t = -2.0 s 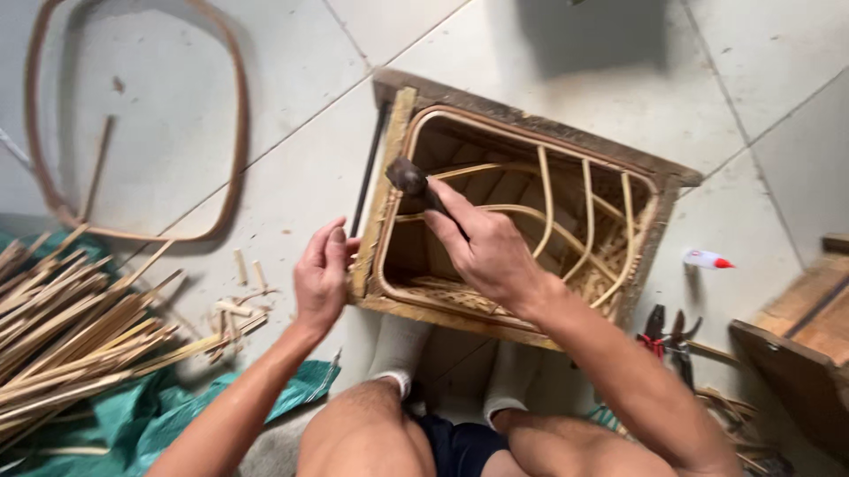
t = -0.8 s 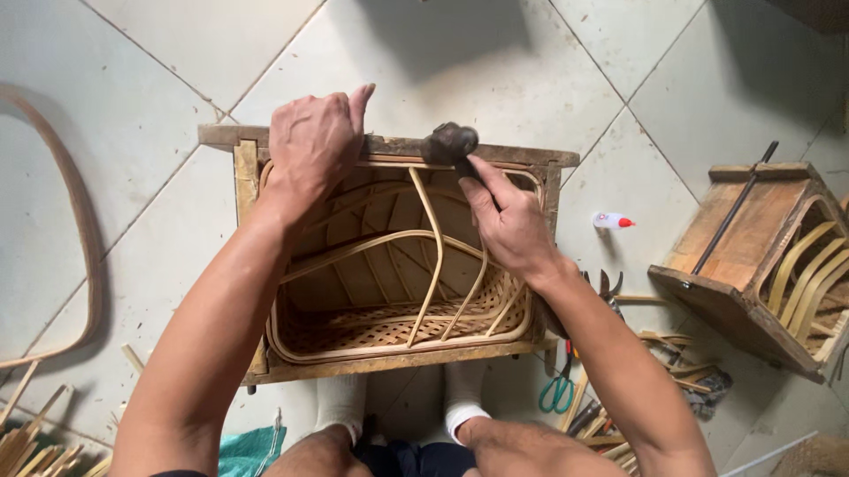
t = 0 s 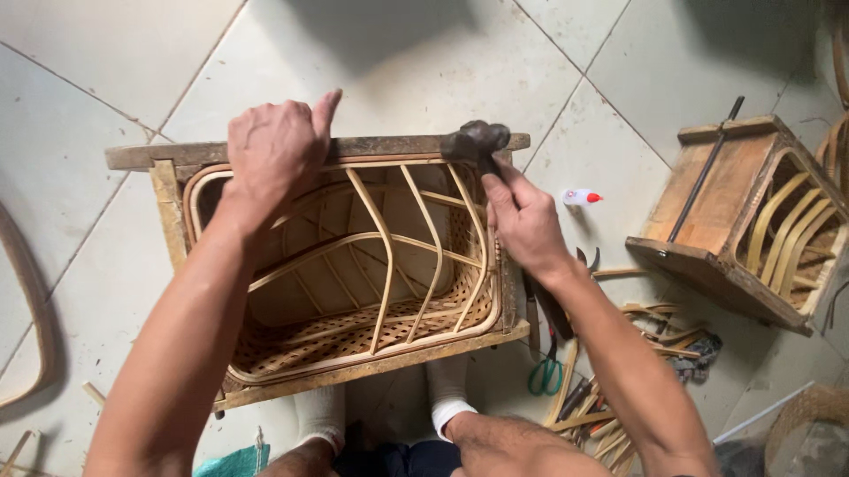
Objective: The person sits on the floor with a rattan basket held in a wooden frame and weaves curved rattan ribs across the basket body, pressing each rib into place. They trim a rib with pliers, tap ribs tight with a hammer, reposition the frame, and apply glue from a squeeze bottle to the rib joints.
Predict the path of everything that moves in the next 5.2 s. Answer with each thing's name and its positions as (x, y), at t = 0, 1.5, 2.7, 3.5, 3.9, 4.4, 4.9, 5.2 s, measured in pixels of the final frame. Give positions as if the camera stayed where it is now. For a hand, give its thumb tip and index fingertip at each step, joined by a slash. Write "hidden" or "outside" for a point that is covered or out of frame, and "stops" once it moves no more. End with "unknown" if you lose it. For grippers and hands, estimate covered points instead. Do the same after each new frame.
wooden frame with rattan basket: (348, 265) (331, 259) (365, 244) stops
dark hammer: (490, 166) (543, 274) (477, 376) (362, 318) (317, 153) (266, 142) (186, 206) (195, 246)
left hand: (337, 96)/(302, 156) (279, 392)/(316, 357) (304, 376)/(316, 338) (312, 363)/(301, 334) (317, 369)/(306, 334) (322, 367)/(310, 328) (322, 363)/(309, 327) (323, 358)/(308, 323)
right hand: (491, 175)/(481, 150) (534, 277)/(529, 255) (486, 381)/(478, 345) (398, 323)/(379, 289) (358, 168)/(342, 137) (302, 160)/(284, 129) (230, 214)/(214, 172) (249, 248)/(231, 203)

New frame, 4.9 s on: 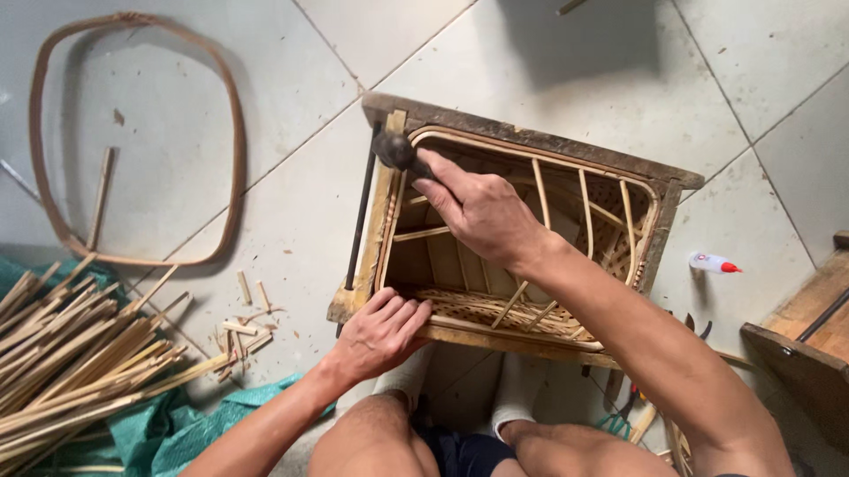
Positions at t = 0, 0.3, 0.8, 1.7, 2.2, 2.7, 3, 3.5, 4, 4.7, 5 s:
dark hammer: (417, 166) (408, 202) (610, 436) (576, 435) stops
pale curved rattan rib: hidden hidden hidden hidden hidden hidden (657, 282) (523, 234) (512, 243) (505, 284) (509, 268)
left hand: (422, 340)/(426, 303) (424, 336)/(427, 299) (433, 347)/(439, 312) (332, 299)/(317, 273) (332, 320)/(342, 291) (383, 341)/(396, 310) (451, 364)/(451, 301) (471, 339)/(472, 327) (431, 355)/(447, 329) (434, 186)/(476, 164) (408, 271)/(436, 236)
right hand: (423, 183)/(417, 144) (423, 216)/(419, 173) (580, 447)/(579, 447) (554, 427)/(559, 418) (705, 422)/(715, 401) (792, 442)/(789, 433) (680, 259)/(689, 216) (528, 203)/(535, 166) (515, 210)/(522, 176) (497, 191)/(497, 150) (536, 291)/(535, 246)

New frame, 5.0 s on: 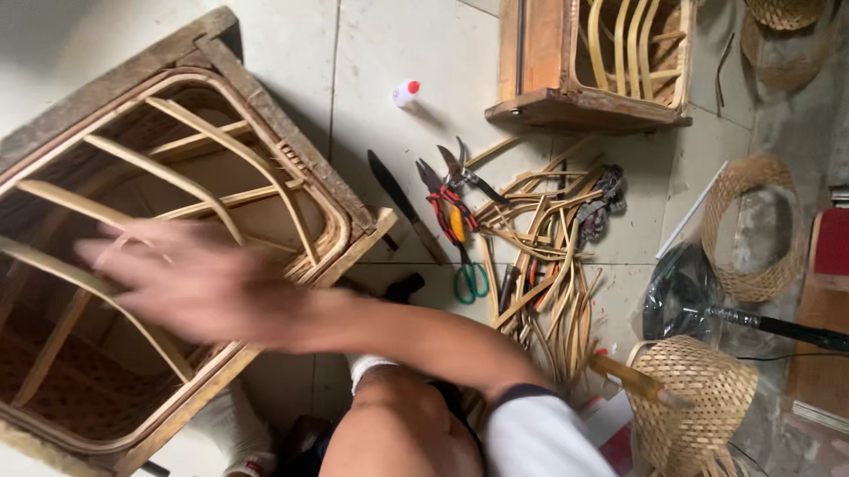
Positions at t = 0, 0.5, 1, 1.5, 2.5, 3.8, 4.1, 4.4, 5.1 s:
brownish curved rattan rib: hidden hidden hidden hidden (541, 161) (78, 264) (73, 268) (75, 270) (96, 292)
left hand: (117, 344)/(87, 294) (151, 446)/(119, 413) (141, 449)/(108, 411) (157, 434)/(123, 399) (173, 415)/(144, 382) (230, 384)/(194, 363) (229, 382)/(194, 361) (160, 351)/(107, 338) outside
right hand: (154, 277)/(116, 235) (518, 201)/(528, 202) (516, 203)/(519, 197) (559, 169)/(566, 171) (536, 175)/(539, 150) (55, 214)/(19, 175) (46, 226)/(14, 188) (33, 228)/(1, 191) outside

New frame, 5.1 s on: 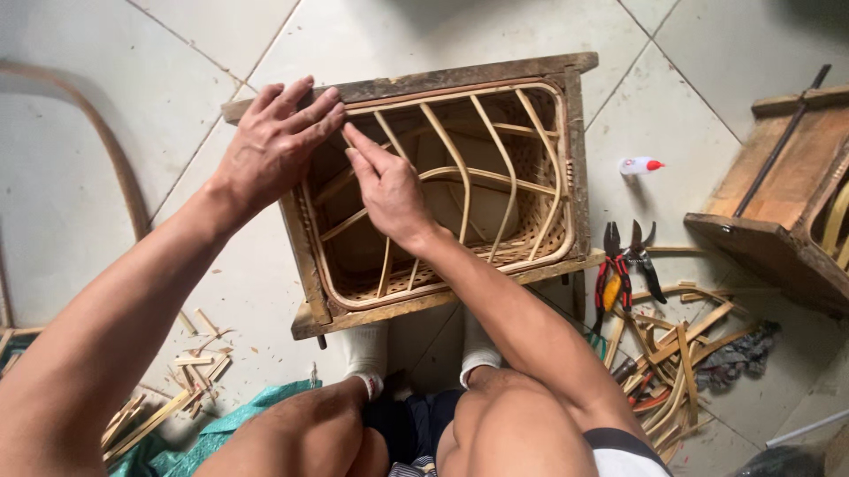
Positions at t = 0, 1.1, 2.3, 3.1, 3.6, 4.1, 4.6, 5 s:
wooden frame with rattan basket: (431, 196) (405, 190) (422, 107) (439, 116) (447, 121) (446, 118) (444, 103) (445, 119)
dark hammer: (539, 351) (539, 351) (539, 351) (569, 327) (533, 286) (477, 281) (368, 246) (352, 137)
brownish curved rattan rib: (382, 212) (440, 43) stops
left hand: (310, 137)/(342, 110) (334, 313)/(368, 289) (335, 129)/(301, 75) (352, 229)/(338, 191) (357, 233)/(339, 194) (361, 229)/(344, 190) (339, 246)/(352, 226) (393, 269)/(379, 249)
right hand: (341, 141)/(337, 107) (556, 267)/(574, 241) (530, 265)/(543, 239) (557, 310)/(559, 311) (535, 304)/(533, 277) (499, 305)/(484, 268) (400, 263)/(379, 219) (387, 154)/(369, 112)

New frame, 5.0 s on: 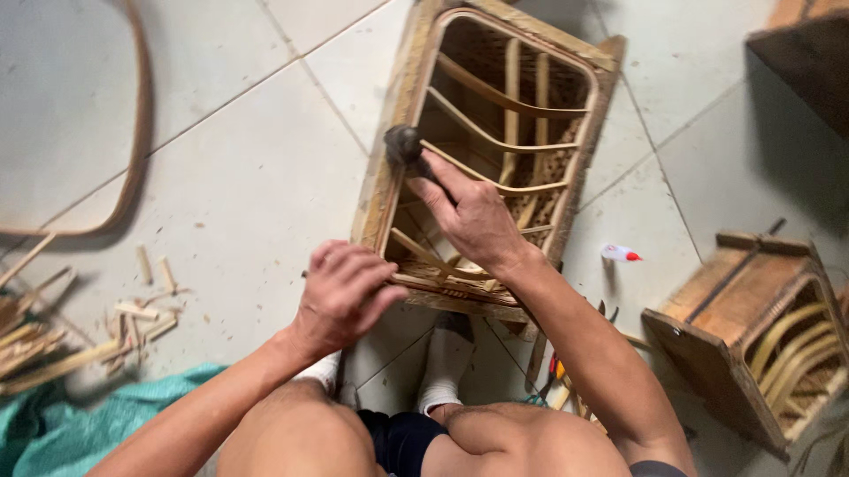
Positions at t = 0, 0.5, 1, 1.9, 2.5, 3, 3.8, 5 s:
wooden frame with rattan basket: (491, 159) (491, 159) (491, 159) (463, 177) (459, 173) (460, 178) (469, 159) (441, 174)
dark hammer: (417, 162) (560, 393) (487, 393) (489, 382) stops
red and black pliers: (572, 337) (572, 337) (572, 337) (588, 345) (509, 303) (509, 306) (478, 291) (530, 320)
left hand: (393, 289)/(386, 266) (389, 310)/(414, 290) (330, 299)/(375, 283) (399, 297)/(382, 329) (410, 299)/(399, 323) (418, 306)/(412, 328) (379, 269)/(376, 304) (354, 310)/(361, 270)
right hand: (427, 184)/(422, 143) (533, 408)/(525, 406) (472, 391)/(479, 385) (569, 361)/(575, 361) (543, 316)/(523, 295) (550, 319)/(545, 303) (523, 315)/(512, 299) (588, 277)/(620, 280)

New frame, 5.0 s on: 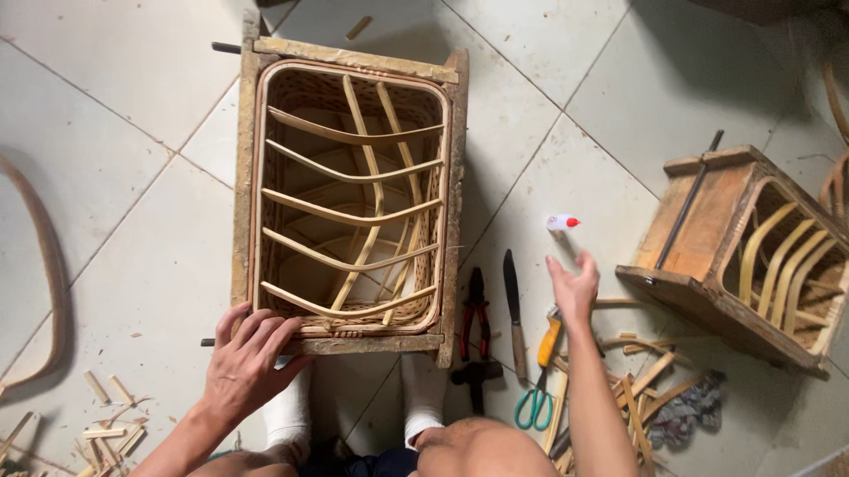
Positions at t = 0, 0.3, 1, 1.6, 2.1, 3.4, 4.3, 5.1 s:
wooden frame with rattan basket: (352, 201) (356, 202) (378, 213) (376, 215) (382, 216) (377, 215) (372, 220) (367, 221)
white glue bottle with red nozzle: (560, 223) (562, 219) (406, 88) (378, 72) (393, 70) (459, 86) (498, 101) (505, 129)
left hand: (307, 356)/(298, 317) (313, 352)/(296, 313) (299, 165)/(263, 114) (306, 164)/(269, 116) (304, 164)/(267, 114) (290, 160)/(261, 112) (282, 161)/(259, 113) (278, 162)/(260, 118)
right hand: (543, 250)/(580, 242) (545, 202)/(568, 198) (413, 113)/(415, 75) (393, 96)/(388, 55) (407, 94)/(401, 57) (463, 110)/(468, 77) (501, 121)/(508, 92) (502, 151)/(516, 133)

